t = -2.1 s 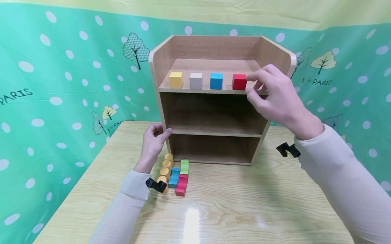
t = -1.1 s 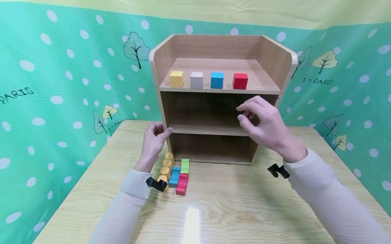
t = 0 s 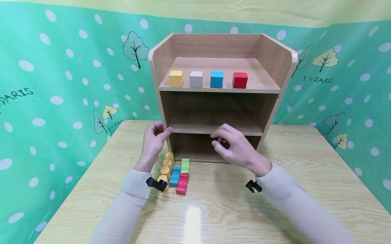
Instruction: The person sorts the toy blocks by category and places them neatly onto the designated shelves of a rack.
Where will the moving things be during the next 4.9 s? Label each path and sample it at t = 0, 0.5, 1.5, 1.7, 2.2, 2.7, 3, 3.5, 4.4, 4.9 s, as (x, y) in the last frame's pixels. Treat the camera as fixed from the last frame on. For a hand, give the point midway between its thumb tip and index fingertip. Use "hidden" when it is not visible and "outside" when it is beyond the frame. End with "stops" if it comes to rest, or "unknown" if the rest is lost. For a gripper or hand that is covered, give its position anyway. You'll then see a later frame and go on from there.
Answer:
right hand: (211, 142) (200, 151) (190, 160) (189, 160) (186, 162) (183, 164) (182, 165) (182, 168) (182, 168) (182, 172)

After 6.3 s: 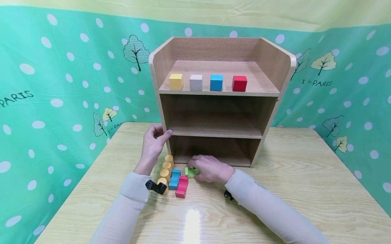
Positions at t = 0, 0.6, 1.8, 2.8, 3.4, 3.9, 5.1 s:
green arch block: (192, 173) (192, 173) (192, 169) (193, 159) (190, 151) (187, 140) (181, 129)
right hand: (189, 175) (188, 175) (188, 171) (189, 160) (186, 152) (182, 141) (177, 128)

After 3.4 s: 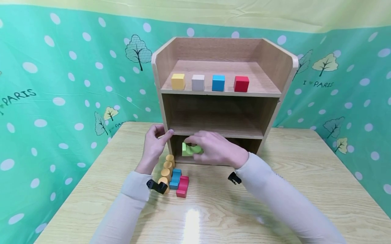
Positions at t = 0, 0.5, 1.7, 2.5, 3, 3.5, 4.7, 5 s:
green arch block: (191, 150) (189, 139) (183, 128) stops
right hand: (187, 152) (184, 140) (179, 128) (178, 127) (179, 127) (179, 125) (182, 136) (181, 141)

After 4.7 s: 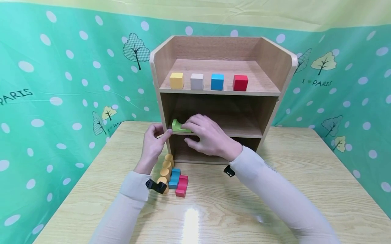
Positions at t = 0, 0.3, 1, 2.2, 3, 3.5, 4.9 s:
right hand: (180, 135) (180, 141) (183, 153) (180, 171) (177, 175) (176, 180) (176, 188)

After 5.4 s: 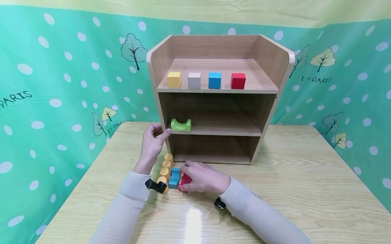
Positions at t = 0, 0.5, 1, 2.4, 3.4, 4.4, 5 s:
red arch block: (185, 183) (185, 182) (186, 181) (188, 179) (189, 178) (193, 167) (196, 161)
right hand: (178, 184) (178, 186) (179, 187) (184, 182) (185, 181) (189, 170) (192, 163)

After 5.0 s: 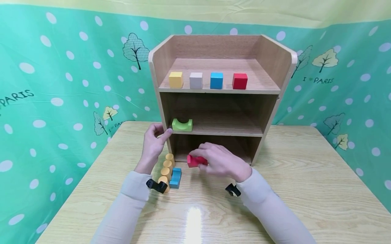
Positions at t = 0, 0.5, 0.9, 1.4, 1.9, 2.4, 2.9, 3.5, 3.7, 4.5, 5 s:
red arch block: (197, 161) (198, 154) (201, 148) (205, 135) (205, 127) (206, 126) (207, 126) (207, 126) stops
right hand: (193, 163) (194, 156) (197, 149) (200, 138) (201, 129) (202, 128) (202, 128) (202, 128) (202, 129) (201, 135) (196, 144)

